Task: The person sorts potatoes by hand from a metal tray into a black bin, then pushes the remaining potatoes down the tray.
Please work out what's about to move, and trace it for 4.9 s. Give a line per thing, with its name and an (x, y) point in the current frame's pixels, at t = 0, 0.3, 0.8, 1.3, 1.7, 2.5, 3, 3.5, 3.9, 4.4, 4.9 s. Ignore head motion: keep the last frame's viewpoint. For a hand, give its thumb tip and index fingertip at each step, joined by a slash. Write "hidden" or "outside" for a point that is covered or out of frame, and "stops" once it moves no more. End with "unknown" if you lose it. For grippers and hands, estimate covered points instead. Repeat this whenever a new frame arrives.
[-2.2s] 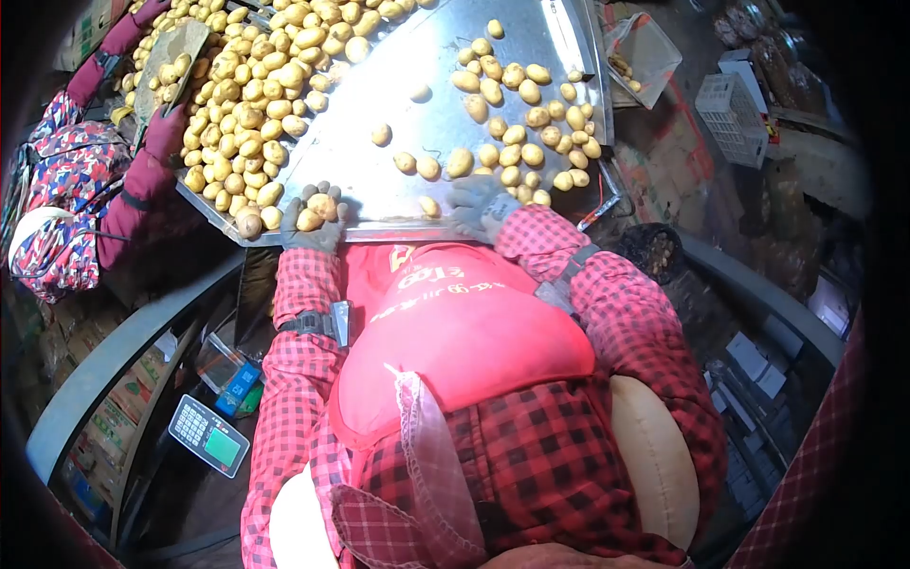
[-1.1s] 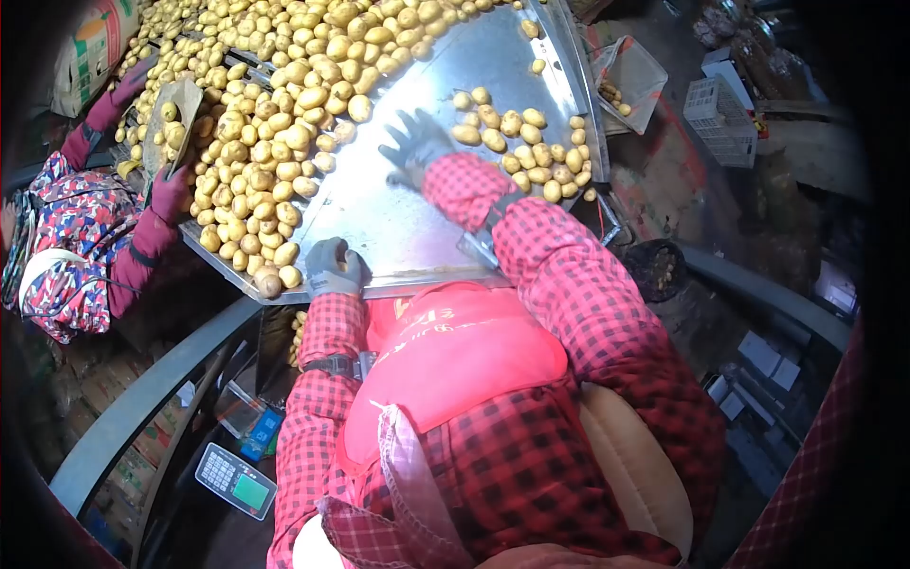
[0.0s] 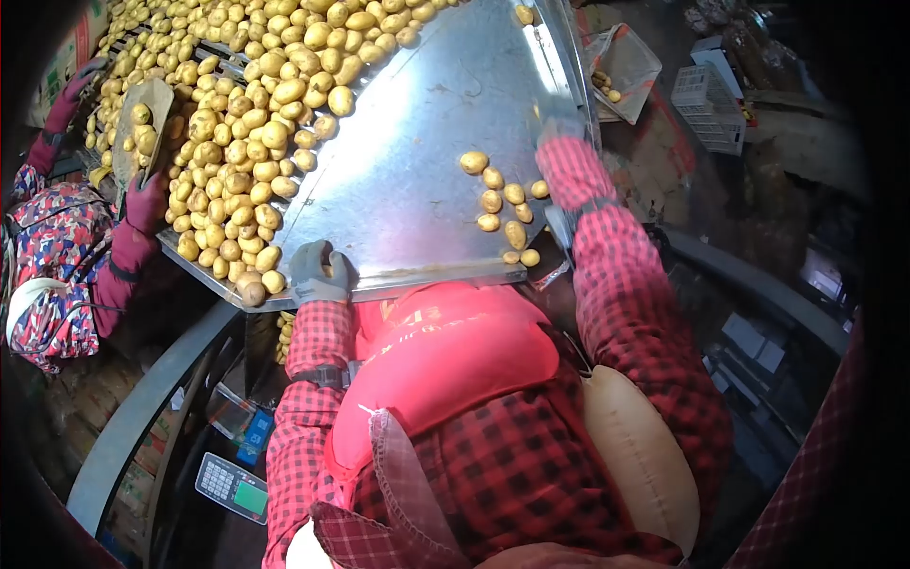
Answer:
flat metal gate strip: (546, 54) (546, 54) (546, 54) (545, 58) (551, 66) (529, 195) (530, 206) (530, 211) (526, 195) (536, 199) (527, 203)
loose batch of yellow potatoes: (505, 206) (514, 198) (516, 250) (506, 256) (506, 256) hidden hidden hidden hidden hidden hidden
left hand: (335, 256)/(325, 246) (334, 255)/(326, 246) (335, 257)/(329, 249) (331, 255)/(326, 249) (336, 256)/(329, 250) (326, 257)/(319, 248) (328, 266)/(321, 255) (343, 275)/(334, 264) (324, 268)/(315, 259) (332, 271)/(324, 261) (329, 261)/(323, 256)
right hand: (532, 110)/(545, 98) (484, 169)/(496, 147) (532, 228)/(536, 209) (548, 73)/(552, 60) (551, 91)/(564, 90) (481, 228)/(482, 230) (530, 235)/(527, 225) (548, 186)/(547, 180) (514, 202)/(521, 176) (539, 223)/(510, 206) (534, 209)/(515, 197)

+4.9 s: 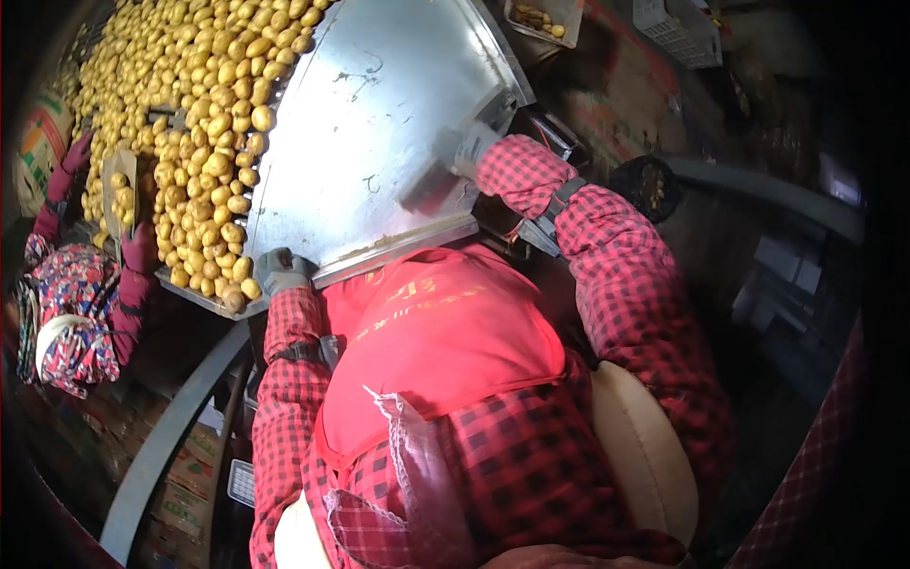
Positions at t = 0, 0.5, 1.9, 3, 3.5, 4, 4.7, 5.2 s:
flat metal gate strip: (455, 152) (457, 157) (465, 166) hidden hidden hidden (491, 145) (491, 145)
pair of blemished potatoes: hidden (284, 262) (283, 314) hidden hidden hidden hidden hidden
heap of yellow potatoes: (220, 121) (220, 121) (220, 121) (195, 184) (232, 198) (280, 159) (300, 89) (331, 103)
left hand: (292, 259)/(286, 255) (291, 256)/(285, 251) (275, 310)/(276, 299) (164, 210)/(155, 214) (216, 210)/(213, 211) (208, 151)/(194, 146) (243, 43)/(231, 39) (270, 59)/(251, 46)
right hand: (462, 156)/(443, 150) (456, 168)/(447, 154) (486, 159)/(463, 160) (181, 153)/(170, 133) (206, 176)/(208, 157) (227, 19)/(227, 4) outside outside

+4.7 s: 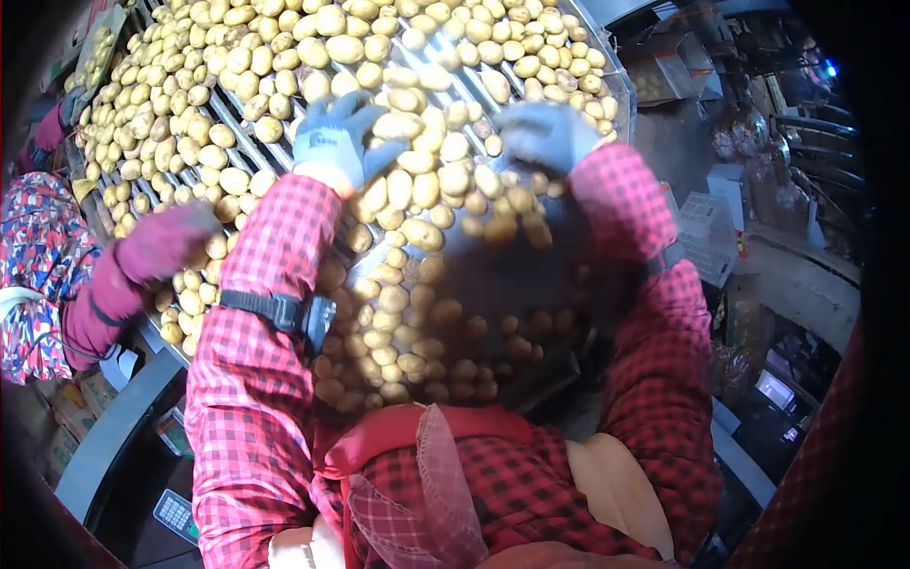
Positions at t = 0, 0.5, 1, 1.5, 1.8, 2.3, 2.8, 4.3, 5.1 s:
heap of yellow potatoes: (427, 263) (432, 265) (453, 269) (452, 267) (454, 253) (466, 310) (426, 335) (438, 318) (438, 318)
left hand: (397, 143)/(382, 111) (416, 199)/(401, 150) (422, 197)/(398, 144) (407, 162)/(380, 126) (425, 189)/(403, 143) (421, 310)/(409, 266) (367, 388)/(351, 357) (305, 379)/(288, 367) (305, 383)/(289, 370)
right hand: (507, 139)/(503, 116) (534, 27)/(542, 18) (569, 82)/(572, 69) (521, 90)/(528, 77) (475, 117)/(480, 90) (510, 254)/(509, 230) (459, 141)/(449, 119) (562, 331)/(557, 318) (486, 309)/(497, 288)

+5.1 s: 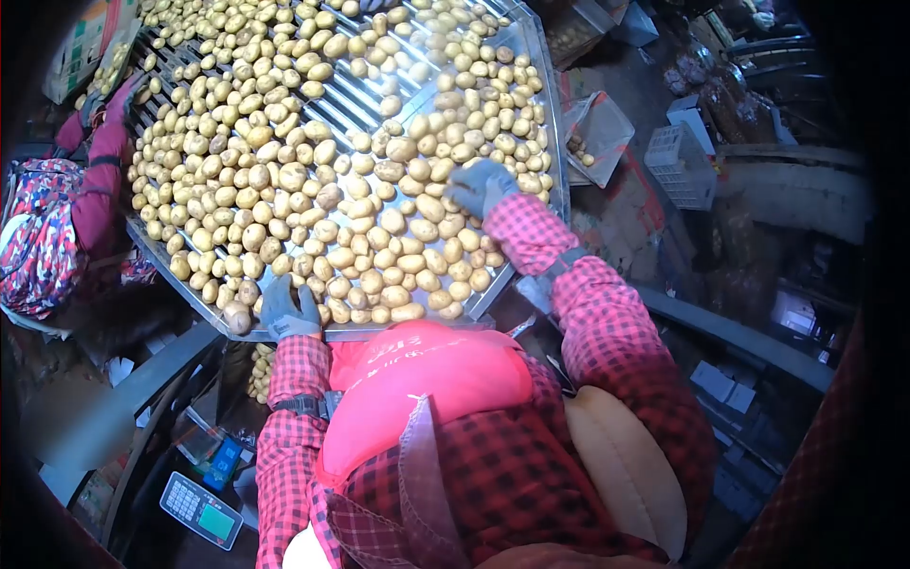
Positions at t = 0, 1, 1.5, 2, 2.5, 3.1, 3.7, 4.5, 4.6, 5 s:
heap of yellow potatoes: (408, 228) (408, 228) (408, 228) (408, 228) (401, 225) (371, 255) stops
small reject potato: hidden hidden (535, 129) (584, 152) hidden hidden hidden hidden hidden hidden
left hand: (303, 288)/(288, 276) (304, 287)/(289, 275) (304, 288)/(290, 276) (305, 287)/(289, 276) (305, 287)/(288, 276) outside unknown
right hand: (455, 180)/(462, 167) (503, 76)/(500, 73) (532, 136)/(538, 126) (579, 135)/(590, 131) (413, 199)/(407, 155) (485, 178)/(494, 146) (493, 207)/(499, 184) (499, 246)/(501, 230) (488, 258)/(488, 245) (460, 276)/(446, 262)

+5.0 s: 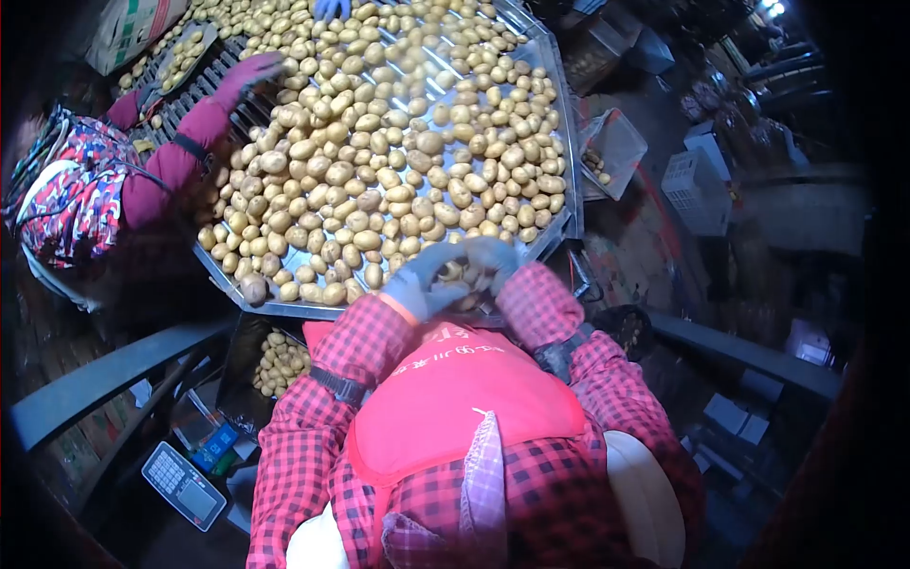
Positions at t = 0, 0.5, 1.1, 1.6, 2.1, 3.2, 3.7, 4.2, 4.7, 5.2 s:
handful of large yellow potatoes: hidden hidden hidden hidden hidden (391, 301) (367, 306) (365, 326) (370, 338) (357, 340)
left hand: (460, 287)/(455, 254) (334, 284)/(322, 273) (322, 271)/(310, 259) (308, 217)/(306, 205) (403, 249)/(398, 226) (387, 266)/(399, 268) (358, 281)/(376, 272) (382, 328)/(374, 299) (376, 335)/(379, 310) (323, 308)/(360, 306)
right hand: (473, 258)/(460, 246) (524, 186)/(528, 170) (444, 272)/(431, 241) (458, 265)/(445, 242) (458, 268)/(453, 252) (459, 226)/(464, 202) (454, 263)/(453, 249) (420, 303)/(407, 288) (439, 298)/(431, 294) (419, 274)/(412, 247)

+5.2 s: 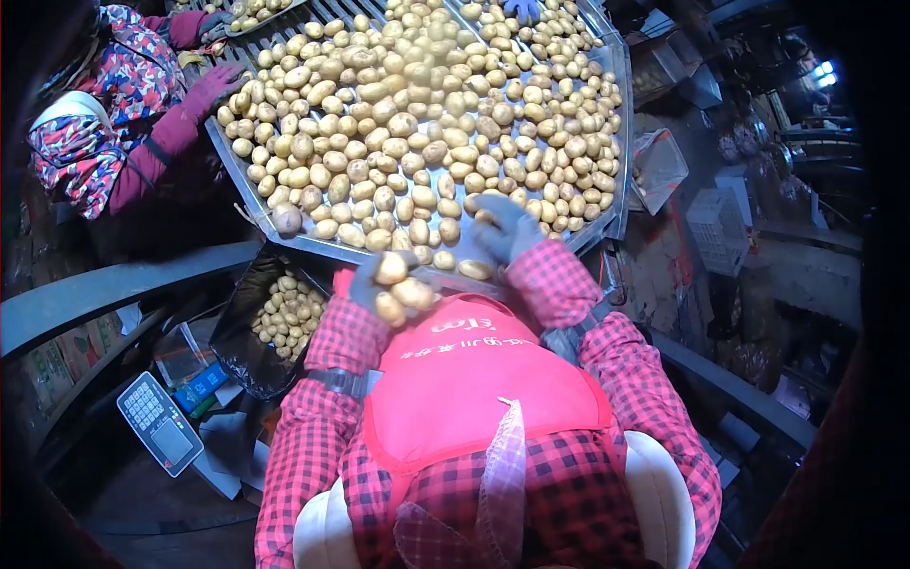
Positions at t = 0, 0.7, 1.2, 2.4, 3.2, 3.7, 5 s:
handful of yellow potatoes: hidden hidden hidden (491, 198) (450, 260) (282, 324) hidden
pair of yellow potatoes: hidden hidden hidden hidden hidden (541, 209) (468, 269)
left hand: (370, 249)/(410, 254) (325, 266)/(320, 258) (484, 269)/(483, 259) (500, 215)/(497, 199) (429, 220)/(462, 229) (254, 306)/(278, 295) (475, 270)/(488, 252)
right hand: (478, 234)/(475, 206) (495, 232)/(494, 191) (492, 228)/(490, 191) (554, 211)/(556, 194) (483, 247)/(475, 213) (541, 219)/(540, 203) (528, 255)/(524, 239)

